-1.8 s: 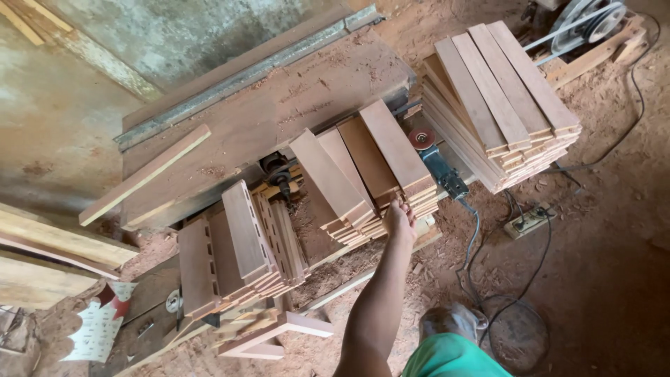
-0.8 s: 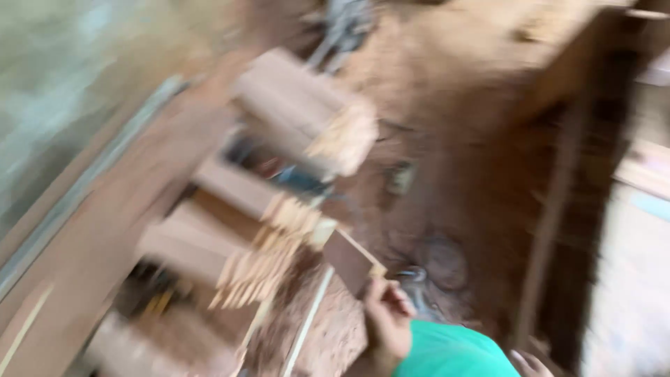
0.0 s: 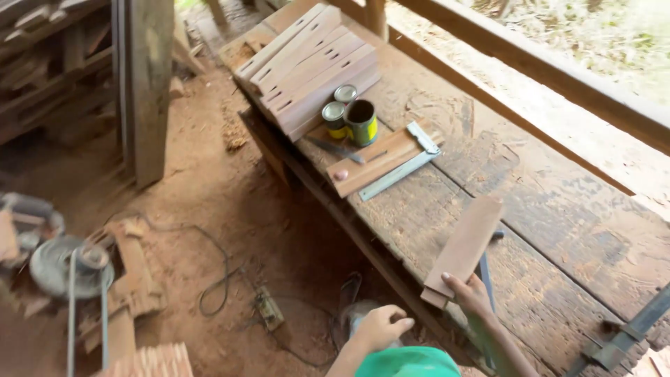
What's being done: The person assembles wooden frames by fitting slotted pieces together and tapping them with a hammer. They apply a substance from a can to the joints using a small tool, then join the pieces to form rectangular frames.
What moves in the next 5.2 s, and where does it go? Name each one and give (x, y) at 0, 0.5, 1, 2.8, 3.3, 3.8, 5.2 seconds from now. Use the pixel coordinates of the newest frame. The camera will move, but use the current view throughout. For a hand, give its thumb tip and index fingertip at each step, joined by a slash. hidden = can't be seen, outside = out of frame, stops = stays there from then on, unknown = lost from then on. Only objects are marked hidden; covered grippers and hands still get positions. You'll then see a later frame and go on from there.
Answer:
flat wooden rail with tenons: (463, 249) (430, 193) (426, 189) stops
pinkish mortised wooden leg: hidden hidden hidden (278, 42) (286, 48) (393, 96) (474, 232)
pale mortised wooden leg: hidden hidden hidden (289, 58) (297, 56) (389, 90) (491, 250)
dark claw hammer: (488, 274) (488, 274) (481, 269) hidden hidden (545, 276) (545, 276)
left hand: (408, 324)/(402, 320) (326, 248)/(324, 249) (325, 240)/(322, 239) (277, 84)/(255, 63) (284, 88)/(268, 65) (350, 143)/(370, 127) (432, 253)/(440, 268)
right hand: (447, 278)/(452, 273) (413, 235)/(428, 233) (474, 319)/(493, 320) unknown

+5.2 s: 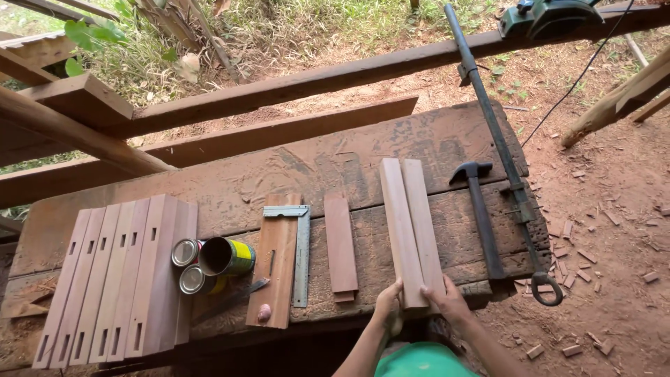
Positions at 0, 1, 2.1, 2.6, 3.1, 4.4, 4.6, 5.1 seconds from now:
flat wooden rail with tenons: (340, 247) (340, 247) (340, 247) (340, 247) (340, 247) (340, 247) (343, 246) (406, 274)
pinkish mortised wooden leg: (401, 232) (369, 227) (390, 243) (389, 238) (383, 245) (376, 232) stops
pale mortised wooden leg: (423, 230) (446, 228) (412, 240) (419, 237) (440, 225) (447, 226) (444, 217) (444, 217)
left hand: (397, 281)/(414, 281) (354, 256)/(375, 258) (385, 280)/(406, 281) (383, 290)/(397, 298) (376, 298)/(392, 310) (366, 285)/(335, 267) (364, 278)/(345, 266) (423, 291)/(428, 278)
right hand: (424, 290)/(434, 275) (482, 262)/(451, 257) (413, 296)/(424, 280) (415, 322)/(435, 282) (460, 301)/(477, 271) (464, 303)/(476, 295) (472, 301)/(483, 288) (414, 279)/(415, 241)

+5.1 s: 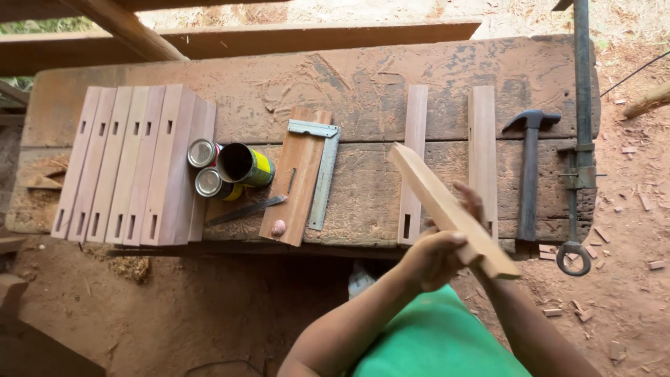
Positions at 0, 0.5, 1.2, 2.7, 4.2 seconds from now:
flat wooden rail with tenons: (450, 212) (513, 207) (491, 265) (390, 219) (389, 193)
pinkish mortised wooden leg: (412, 162) (412, 162) (412, 162) (397, 159) (414, 155)
left hand: (460, 232)/(466, 220) (521, 267)/(533, 250) (471, 262)/(477, 216) (399, 243)/(393, 222) (396, 248)/(399, 207)
right hand: (454, 218)/(465, 178) (464, 210)/(489, 201) (490, 246)/(479, 248) (456, 227)/(462, 204) (402, 262)/(412, 190)

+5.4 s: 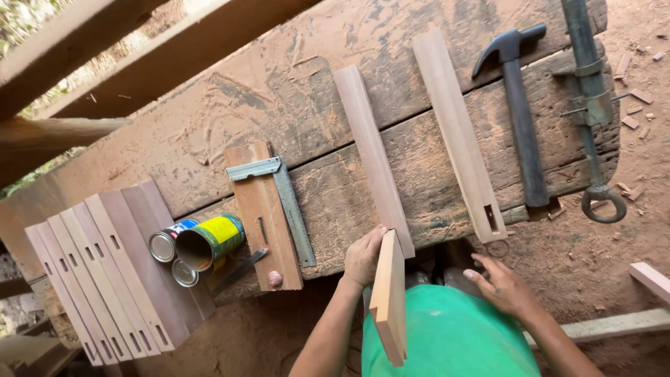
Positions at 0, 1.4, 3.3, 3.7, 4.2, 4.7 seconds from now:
flat wooden rail with tenons: (388, 293) (384, 281) (433, 226) (441, 226) (436, 227) (437, 222)
pinkish mortised wooden leg: (374, 160) (365, 154) (345, 167) stops
left hand: (384, 248)/(384, 229) (396, 249)/(378, 215) (473, 263)/(460, 225) (478, 266)/(470, 240) (481, 269)/(469, 228) (493, 270)/(457, 214)
right hand: (469, 271)/(473, 254) (398, 310)/(419, 298) (514, 247)/(503, 246) (476, 255)/(478, 229) (457, 233)/(464, 219) (453, 243)/(465, 214)

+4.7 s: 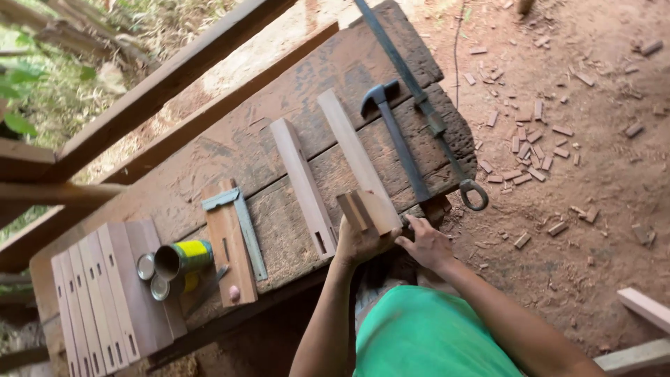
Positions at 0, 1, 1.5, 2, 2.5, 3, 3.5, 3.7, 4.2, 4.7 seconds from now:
flat wooden rail with tenons: (368, 213) (331, 225) (311, 225) (290, 233) stops
long thin metal blade: (207, 288) (207, 288) (207, 288) (203, 289) (257, 297) (285, 305) (271, 303) (271, 306) (271, 306) (307, 320)
left hand: (398, 234)/(371, 196) (318, 242)/(321, 243) (247, 274)/(254, 271) (217, 286)/(218, 286) (295, 294)/(299, 284) (243, 298)/(237, 287) (257, 301)/(253, 280) (259, 300)/(256, 279) (254, 303)/(257, 280) (251, 297)/(241, 284)
right hand: (399, 242)/(407, 218) (373, 217)/(370, 200) (347, 218)/(356, 198) (325, 255)/(336, 242) (275, 273)/(273, 268) (290, 290)/(274, 283) (275, 291)/(270, 282) (276, 291)/(272, 281) (279, 292)/(277, 283) (317, 285)/(320, 274)

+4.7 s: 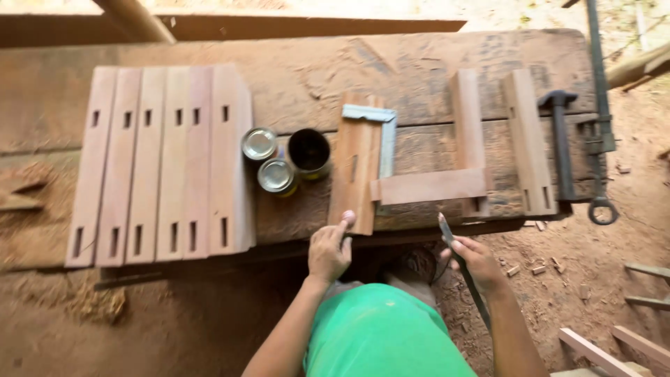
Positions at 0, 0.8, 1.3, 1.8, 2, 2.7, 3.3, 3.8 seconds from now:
flat wooden rail with tenons: (431, 186) (423, 183) (425, 184) (426, 184) (426, 185) (430, 190) (513, 187) (372, 232)
long thin metal blade: (466, 274) (534, 191) (534, 189) (541, 212) (532, 195) (549, 199) (597, 215) (532, 218)
left hand: (349, 240)/(346, 221) (434, 200)/(435, 164) (433, 198)/(437, 165) (432, 197)/(437, 165) (433, 200)/(437, 167) (446, 205)/(435, 164) (508, 216)/(490, 167) (385, 217)/(339, 212)
right hand: (454, 245)/(447, 236) (501, 180)/(487, 175) (497, 187)/(479, 184) (505, 198)/(490, 193) (498, 184)/(485, 181) (541, 200)/(534, 188) (552, 204)/(542, 190) (491, 208)/(478, 198)

